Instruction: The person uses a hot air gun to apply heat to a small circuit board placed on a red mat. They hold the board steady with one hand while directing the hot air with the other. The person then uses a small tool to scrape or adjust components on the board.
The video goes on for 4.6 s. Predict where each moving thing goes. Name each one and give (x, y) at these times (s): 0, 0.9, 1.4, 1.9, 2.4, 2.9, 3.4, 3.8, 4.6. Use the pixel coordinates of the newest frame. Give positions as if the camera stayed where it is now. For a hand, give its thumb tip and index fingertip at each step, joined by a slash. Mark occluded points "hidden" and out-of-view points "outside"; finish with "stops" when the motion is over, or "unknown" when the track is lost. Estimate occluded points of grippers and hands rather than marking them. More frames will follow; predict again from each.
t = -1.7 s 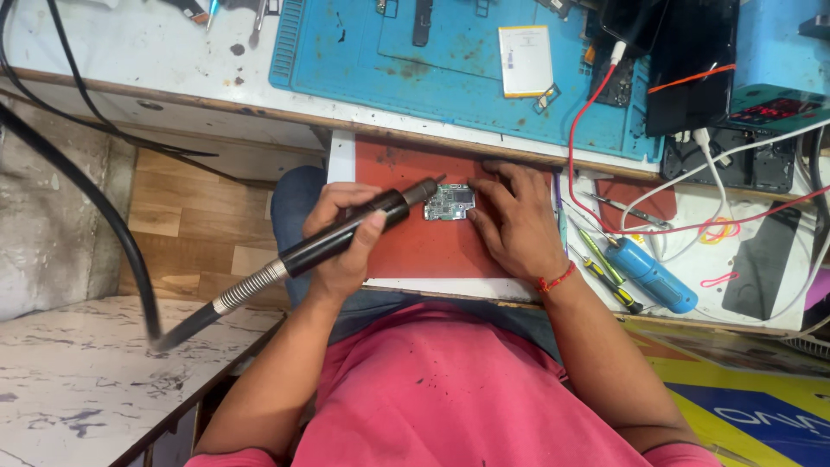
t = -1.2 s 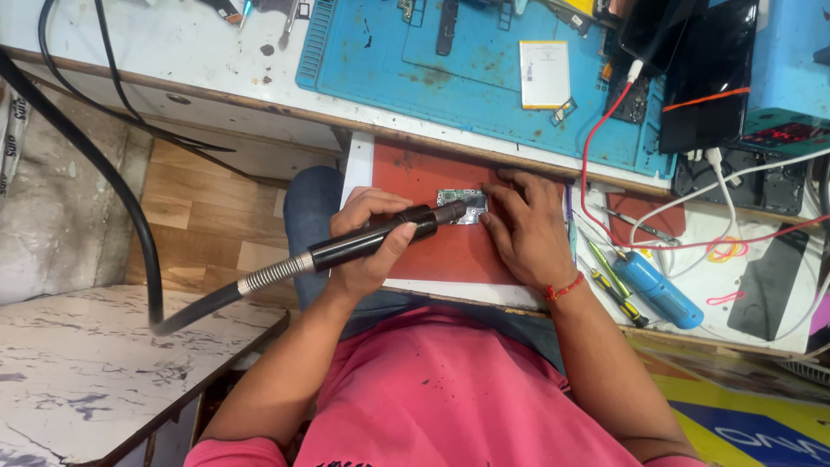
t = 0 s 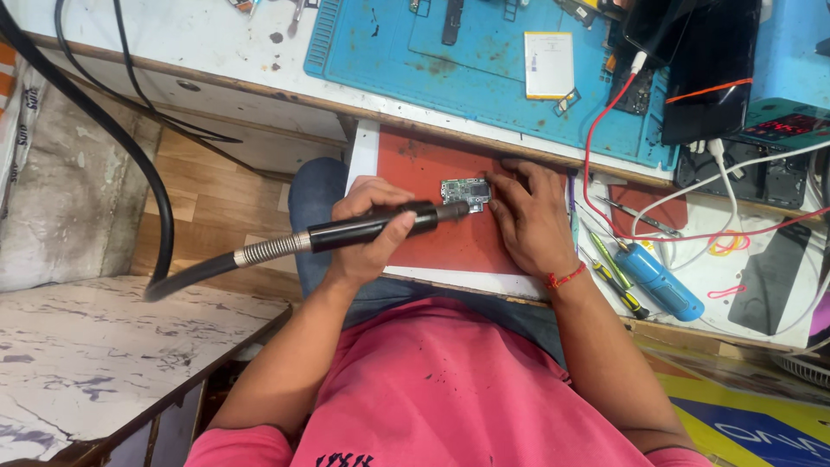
black hot air gun with hose: (372, 228) (368, 211) (353, 204) (371, 216) (362, 220) (360, 211) (363, 213) (367, 215) (373, 218)
left hand: (414, 216)/(407, 203) (408, 204)/(406, 191) (389, 189)/(389, 173) (414, 209)/(411, 196) (403, 198)/(394, 188) (391, 192)/(384, 180) (396, 193)/(386, 181) (403, 205)/(394, 191) (411, 208)/(399, 191)

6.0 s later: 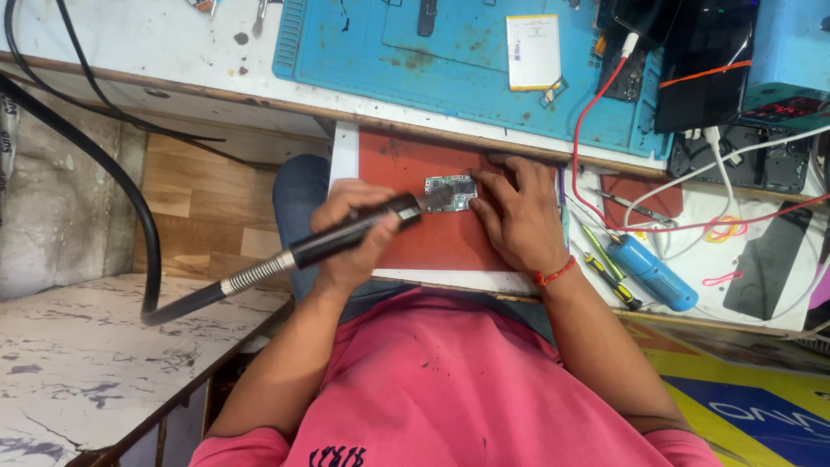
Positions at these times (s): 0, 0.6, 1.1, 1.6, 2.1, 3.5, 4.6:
black hot air gun with hose: (355, 231) (366, 239) (360, 246) (337, 245) (347, 242) (359, 243) (365, 249)
left hand: (395, 219)/(380, 203) (413, 233)/(398, 211) (405, 240)/(390, 218) (375, 223)/(357, 207) (387, 224)/(370, 208) (405, 231)/(387, 211) (410, 234)/(389, 216)

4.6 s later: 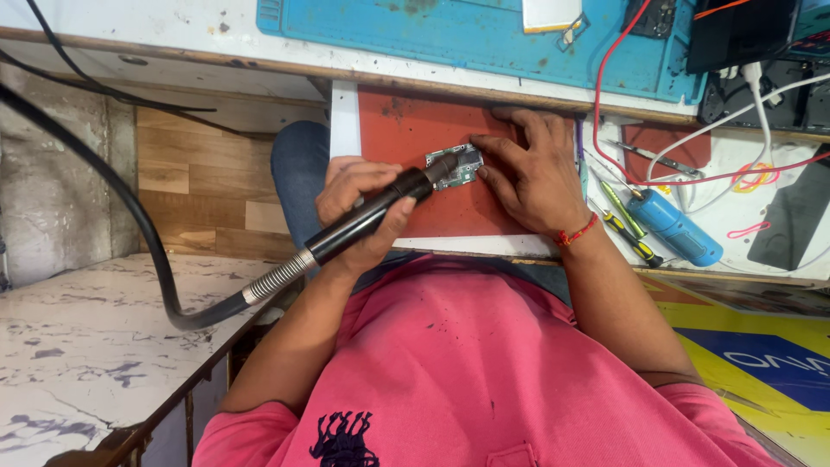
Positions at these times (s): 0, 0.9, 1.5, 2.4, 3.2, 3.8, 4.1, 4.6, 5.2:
black hot air gun with hose: (368, 217) (360, 218) (352, 211) (372, 222) (372, 223) (356, 227) (346, 224) (340, 216) (359, 226)
small green circuit board: (454, 166) (454, 167) (467, 152) (456, 155) (464, 164) (464, 164) (464, 164) (464, 164) (461, 171)
left hand: (414, 198)/(392, 180) (406, 200)/(387, 182) (397, 195)/(377, 179) (421, 218)/(403, 191) (422, 219)/(405, 194) (401, 214)/(383, 189) (388, 208)/(371, 188) (378, 193)/(361, 177) (409, 219)/(393, 194)
right hand: (480, 170)/(474, 139) (481, 170)/(477, 137) (492, 161)/(490, 128) (486, 165)/(484, 133) (487, 164)/(487, 130) (494, 172)/(490, 142) (493, 173)/(490, 143) (493, 172)/(489, 143) (487, 182)/(483, 151)

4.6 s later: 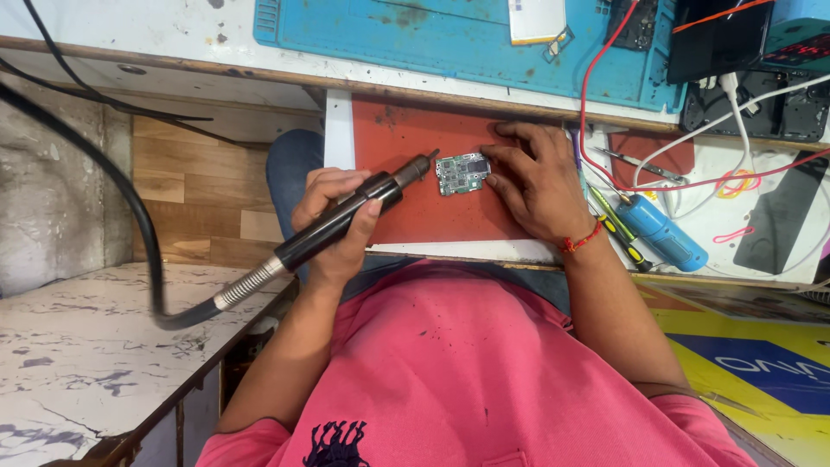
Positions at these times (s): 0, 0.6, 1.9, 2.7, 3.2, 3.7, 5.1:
black hot air gun with hose: (338, 222) (357, 231) (380, 228) (338, 269) (206, 198) outside hidden
small green circuit board: (463, 173) (459, 177) (456, 173) (445, 173) (419, 181) (447, 174) (459, 165)
purple and green toothbrush: (580, 170) (580, 170) (580, 170) (580, 170) (580, 170) (580, 170) (572, 191)
left hand: (376, 198)/(359, 183) (407, 224)/(391, 200) (427, 227)/(411, 193) (408, 237)/(394, 210) (236, 156)/(243, 151) outside (452, 191)/(440, 158)
right hand: (490, 178)/(486, 149) (485, 188)/(480, 157) (483, 180)/(478, 150) (445, 232)/(452, 183) (428, 195)/(447, 166) (444, 194)/(451, 163) (580, 209)/(592, 198)

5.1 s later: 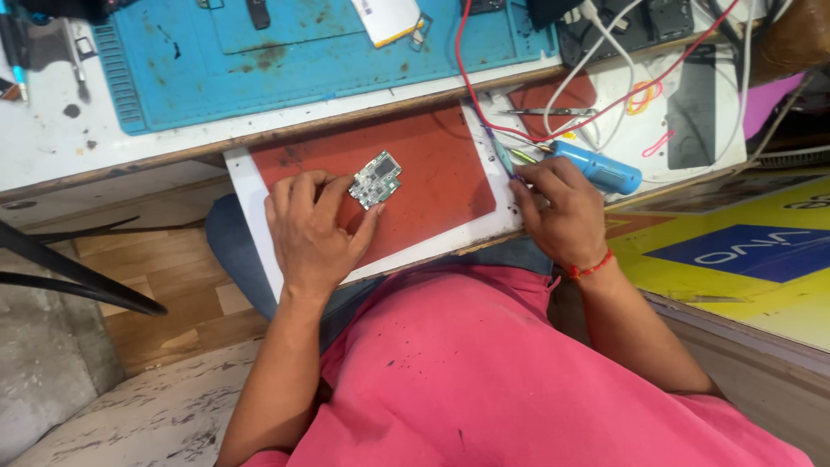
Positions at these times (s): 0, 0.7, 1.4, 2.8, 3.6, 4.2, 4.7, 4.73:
small green circuit board: (376, 180) (370, 175) (376, 175) (370, 171) (369, 175) (376, 160) (375, 177) (374, 167)
purple and green toothbrush: (506, 161) (447, 185) (415, 182) (406, 186) (402, 163) (407, 186) (412, 153) (412, 151)
left hand: (378, 209)/(352, 181) (376, 205)/(348, 178) (373, 204)/(345, 179) (372, 204)/(335, 169) (368, 203)/(329, 165) (370, 200)/(341, 168) (379, 215)/(345, 180) (376, 212)/(343, 179)
right hand: (513, 180)/(520, 166) (473, 202)/(438, 176) (440, 195)/(403, 170) (440, 207)/(394, 182) (435, 201)/(392, 173) (448, 199)/(400, 174) (444, 210)/(394, 172) (446, 209)/(396, 174)

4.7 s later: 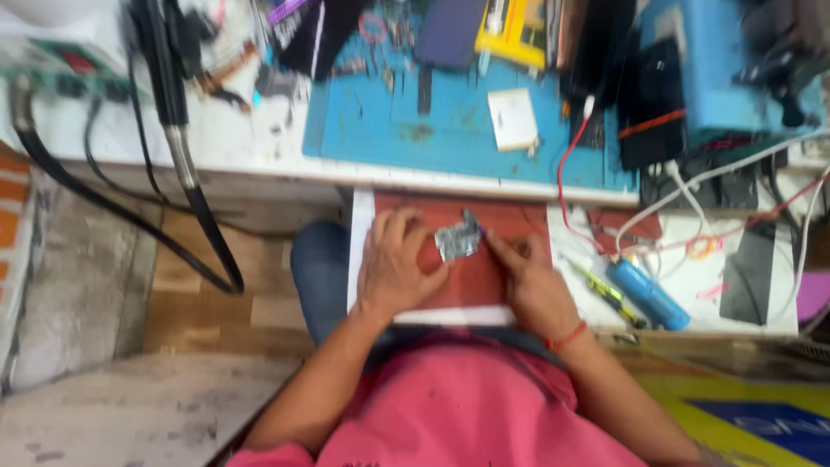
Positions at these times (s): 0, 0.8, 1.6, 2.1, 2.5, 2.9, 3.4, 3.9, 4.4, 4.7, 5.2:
purple and green toothbrush: (488, 237) (470, 273) (465, 258) (483, 249) (482, 258) (465, 274) (480, 260) (490, 247) (472, 272) (484, 270) (482, 271)

